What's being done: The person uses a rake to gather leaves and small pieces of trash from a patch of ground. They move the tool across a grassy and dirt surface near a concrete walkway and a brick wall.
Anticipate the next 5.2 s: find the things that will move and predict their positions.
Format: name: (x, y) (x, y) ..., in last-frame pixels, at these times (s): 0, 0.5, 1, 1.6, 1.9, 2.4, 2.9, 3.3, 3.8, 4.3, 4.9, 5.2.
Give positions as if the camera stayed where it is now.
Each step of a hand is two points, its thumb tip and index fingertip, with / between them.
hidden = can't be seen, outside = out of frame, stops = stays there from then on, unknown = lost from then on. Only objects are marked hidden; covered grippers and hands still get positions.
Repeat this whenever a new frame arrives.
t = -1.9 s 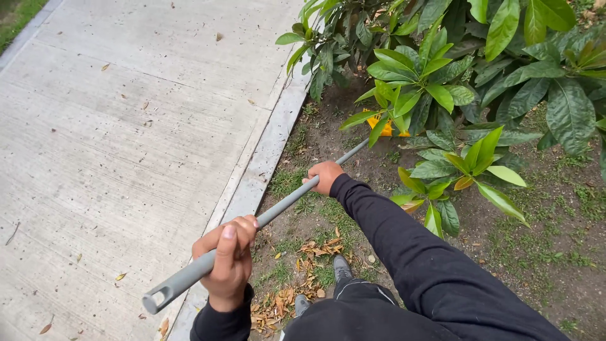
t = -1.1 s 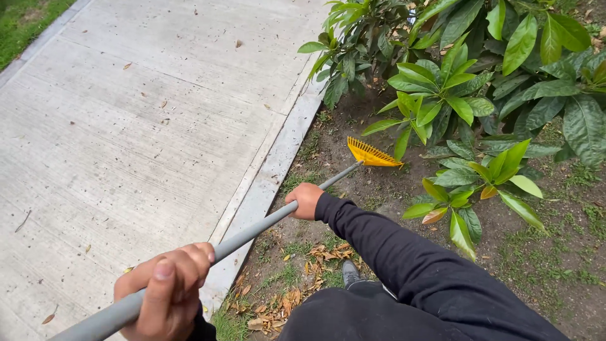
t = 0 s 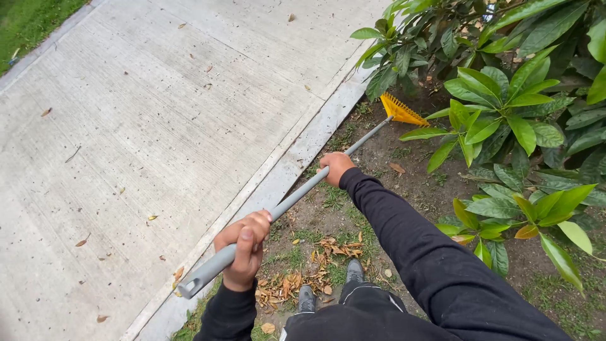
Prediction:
yellow rake with gray handle: (312, 182) (308, 244) outside outside outside outside outside outside outside outside outside outside
pile of dry brown leaves: (322, 260) (322, 260) (322, 260) (322, 260) (322, 260) (322, 260) outside outside outside outside outside outside
left hand: (248, 228)/(255, 245) outside outside outside outside outside unknown
right hand: (317, 171)/(326, 172) (315, 228)/(319, 223) outside/(309, 335) (345, 322)/(351, 319) outside (341, 340)/(344, 336) outside outside outside outside outside outside

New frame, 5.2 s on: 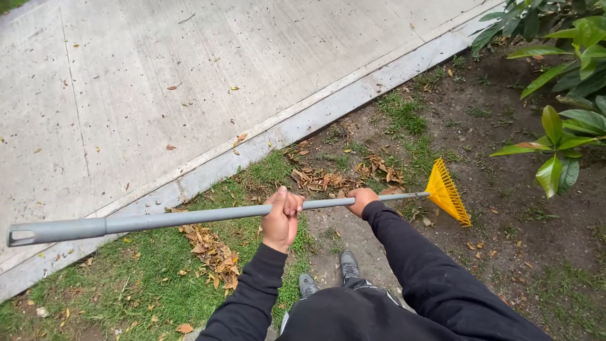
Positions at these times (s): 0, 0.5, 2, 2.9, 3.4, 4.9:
yellow rake with gray handle: (328, 203) (246, 221) (324, 257) outside (365, 246) (353, 237)
pile of dry brown leaves: (343, 177) (311, 190) (359, 190) (393, 239) (367, 198) (367, 198)
left hand: (279, 188)/(284, 210) (138, 214)/(151, 247) (316, 331)/outside outside (390, 302)/(395, 316) (359, 283)/(369, 302)
right hand: (345, 204)/(351, 204) (256, 223)/(264, 219) (313, 251)/(316, 247) (352, 321)/(355, 314) (349, 232)/(348, 230) (339, 227)/(342, 224)

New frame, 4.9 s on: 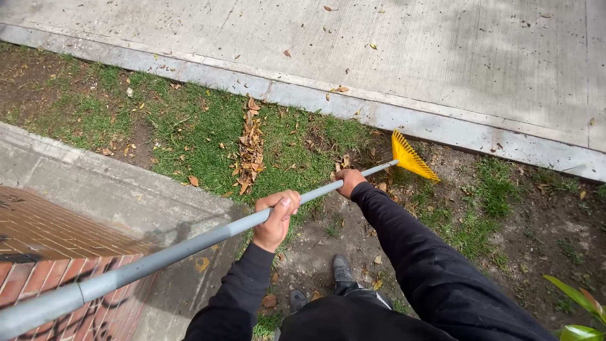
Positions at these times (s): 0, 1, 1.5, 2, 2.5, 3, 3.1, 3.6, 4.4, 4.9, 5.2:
yellow rake with gray handle: (326, 189) (309, 192) (317, 196) (267, 236) (216, 267) (232, 279) (230, 283) (244, 251) (228, 249) (250, 231) (240, 190)
pile of dry brown leaves: (374, 185) (374, 185) (374, 185) (352, 208) (326, 245) (339, 243) (342, 252) (333, 235) (302, 246) (319, 232) (304, 213)
left hand: (280, 196)/(277, 217) (245, 201)/(247, 227) (266, 206)/(265, 230) (186, 260)/(187, 288) (85, 325)/outside outside outside (153, 286)/(156, 307) (96, 240)/(101, 255) (143, 209)/(135, 223) (122, 139)/(123, 156)
right hand: (332, 183)/(337, 184) (317, 193)/(316, 191) (323, 194)/(324, 191) (285, 228)/(285, 224) (247, 249)/(250, 246) (256, 262)/(258, 260) (253, 263)/(254, 261) (272, 231)/(274, 228) (264, 241)/(269, 240) (274, 221)/(279, 226) (268, 190)/(272, 199)

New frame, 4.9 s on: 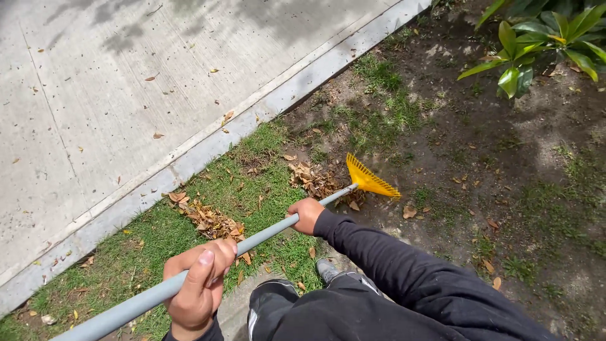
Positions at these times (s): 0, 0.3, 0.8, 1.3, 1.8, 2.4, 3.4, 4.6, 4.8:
yellow rake with gray handle: (284, 224) (245, 210) (193, 222) (218, 204) (240, 196) (237, 213) (275, 231) (404, 244) (404, 262)
pile of dry brown leaves: (322, 182) (283, 181) (202, 172) (272, 90) stops
left hand: (205, 254)/(208, 282) (120, 240)/(132, 263) (75, 244)/(82, 265) (82, 215)/(88, 235) (147, 191)/(146, 205) (134, 166)/(134, 184) (167, 176)/(169, 187) (290, 154)/(284, 166) (312, 206)/(305, 209)
right hand: (287, 220)/(294, 220) (258, 207)/(268, 210) (222, 211)/(229, 214) (240, 202)/(249, 206) (268, 194)/(273, 198) (264, 222)/(268, 222) (305, 229)/(306, 235) (425, 250)/(427, 257) (429, 263)/(431, 276)

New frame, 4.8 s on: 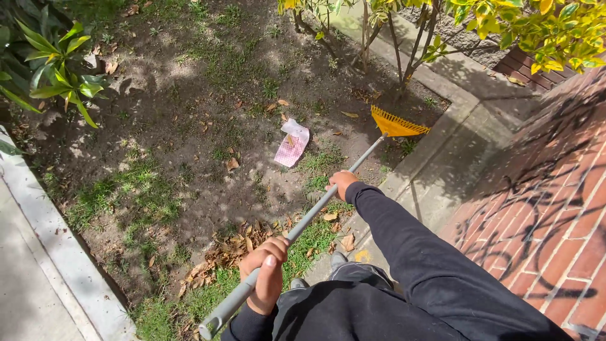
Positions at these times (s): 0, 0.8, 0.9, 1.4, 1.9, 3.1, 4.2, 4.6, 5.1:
yellow rake with gray handle: (325, 199) (281, 190) (287, 192) (240, 198) (277, 189) (274, 151) (294, 168) (258, 193) (268, 218)
left hand: (275, 258)/(277, 269) (230, 232)/(240, 243) (254, 227)/(253, 239) (104, 267)/(128, 288) (234, 238)/(233, 248) (223, 182)/(228, 196) (244, 207)/(247, 220) (149, 248)/(161, 269) (151, 298)/(165, 318)
right hand: (327, 186)/(336, 186) (285, 181)/(297, 178) (290, 185)/(303, 183) (248, 190)/(262, 194) (283, 180)/(295, 179) (275, 153)/(288, 154) (298, 167)/(304, 167) (258, 190)/(274, 192) (267, 211)/(282, 212)

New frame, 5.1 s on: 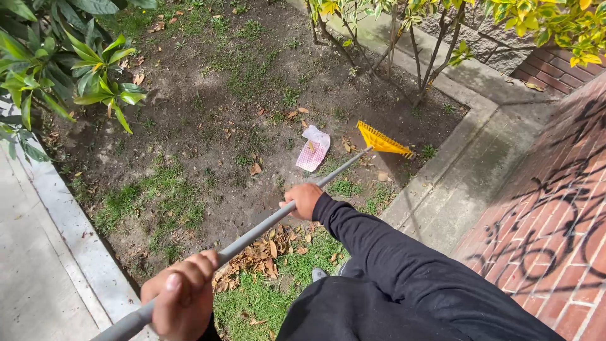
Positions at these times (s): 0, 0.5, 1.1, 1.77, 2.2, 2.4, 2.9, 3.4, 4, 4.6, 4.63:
yellow rake with gray handle: (282, 212) (327, 215) (308, 251) (299, 234) (256, 282) (236, 316) (257, 279) (240, 304) (277, 304) (291, 267) (298, 271)
pink and white checkered wrapper: (313, 149) (313, 149) (313, 149) (313, 149) (305, 208) (294, 230) (300, 226) (298, 227) (294, 268) stops
left hand: (169, 287)/(181, 307) (205, 319)/outside (220, 317)/outside (240, 296)/(254, 314) outside outside outside outside outside (193, 326)/outside (209, 330)/outside
right hand: (280, 205)/(295, 207) (319, 215)/(330, 213) (298, 249)/(313, 250) (296, 225)/(310, 221) (264, 278)/(270, 273) (232, 313)/(253, 304) (259, 275)/(266, 270) (235, 300)/(258, 288) (281, 293)/(293, 291) (302, 264)/(305, 262) (306, 266)/(311, 264)

